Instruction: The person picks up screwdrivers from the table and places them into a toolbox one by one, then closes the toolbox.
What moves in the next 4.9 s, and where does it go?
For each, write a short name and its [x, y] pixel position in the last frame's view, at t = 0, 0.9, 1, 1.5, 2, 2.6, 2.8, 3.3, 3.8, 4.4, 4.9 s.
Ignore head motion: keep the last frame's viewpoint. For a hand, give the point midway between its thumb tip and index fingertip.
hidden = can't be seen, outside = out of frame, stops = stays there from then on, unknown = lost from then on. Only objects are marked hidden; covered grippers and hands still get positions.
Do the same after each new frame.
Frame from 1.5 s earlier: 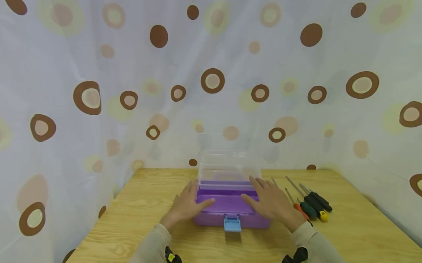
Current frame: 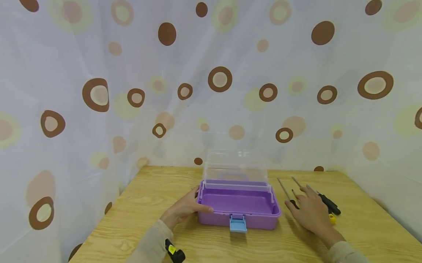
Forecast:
long screwdriver with black and yellow handle: [291, 201] [291, 201] [291, 201] [291, 202] [290, 200] [295, 195] [296, 193] [301, 188] [304, 183] [300, 177] [287, 178]
right hand: [291, 197] [296, 210] [296, 211] [299, 211] [299, 208] [305, 199] [307, 197] [315, 190] [319, 186] [316, 180] [303, 179]

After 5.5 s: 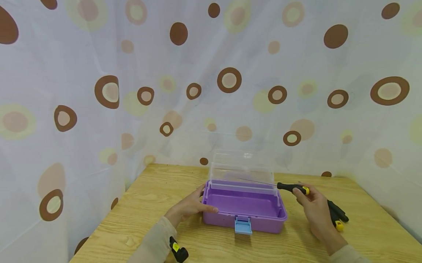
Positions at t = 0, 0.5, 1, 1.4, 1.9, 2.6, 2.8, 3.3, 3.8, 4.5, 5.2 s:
long screwdriver with black and yellow handle: [280, 186] [269, 189] [267, 188] [259, 190] [252, 197] [253, 213] hidden hidden hidden hidden hidden
right hand: [296, 182] [286, 185] [283, 185] [275, 185] [266, 189] [266, 190] [268, 188] [270, 187] [275, 185] [286, 188] [295, 193]

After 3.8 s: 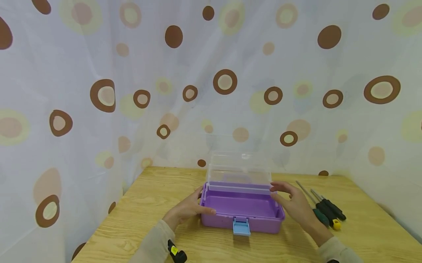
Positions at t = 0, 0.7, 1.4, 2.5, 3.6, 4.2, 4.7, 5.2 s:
screwdriver with orange and black handle: [310, 214] [310, 214] [310, 214] [310, 214] [309, 215] [310, 214] [313, 210] [314, 204]
right hand: [272, 185] [284, 188] [293, 193] [310, 210] [311, 227] [316, 224] [322, 217] [329, 207]

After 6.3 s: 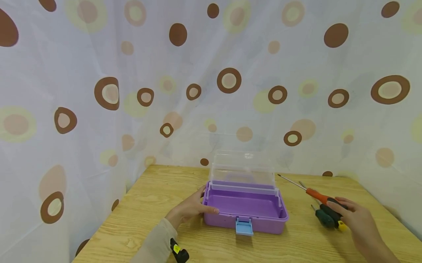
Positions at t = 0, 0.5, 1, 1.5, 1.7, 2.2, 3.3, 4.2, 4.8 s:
screwdriver with orange and black handle: [314, 194] [300, 191] [286, 191] [270, 196] [266, 197] [257, 202] [250, 202] stops
right hand: [328, 196] [314, 194] [303, 192] [286, 195] [281, 195] [271, 199] [272, 193] [283, 194] [293, 193]

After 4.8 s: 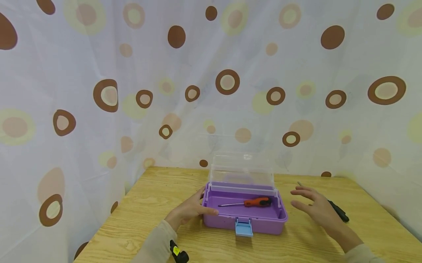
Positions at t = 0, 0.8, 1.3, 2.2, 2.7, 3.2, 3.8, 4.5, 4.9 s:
short screwdriver with dark green handle: [321, 217] [321, 217] [321, 217] [321, 217] [323, 216] [323, 216] [323, 215] [323, 212] [321, 208]
right hand: [292, 194] [308, 199] [317, 200] [323, 210] [323, 215] [324, 217] [325, 214] [325, 209] [323, 207]

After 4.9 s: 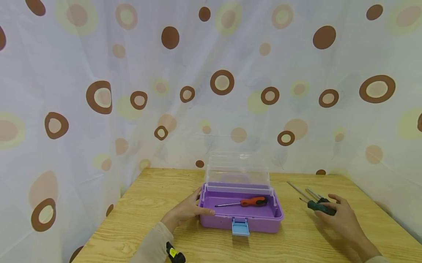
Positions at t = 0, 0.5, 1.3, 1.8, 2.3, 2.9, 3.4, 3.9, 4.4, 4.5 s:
short screwdriver with dark green handle: [316, 206] [312, 204] [298, 197] [288, 197] [273, 197] [266, 205] [260, 212] stops
right hand: [318, 204] [316, 201] [301, 195] [290, 195] [276, 196] [269, 202] [271, 198] [277, 194] [285, 192] [287, 193]

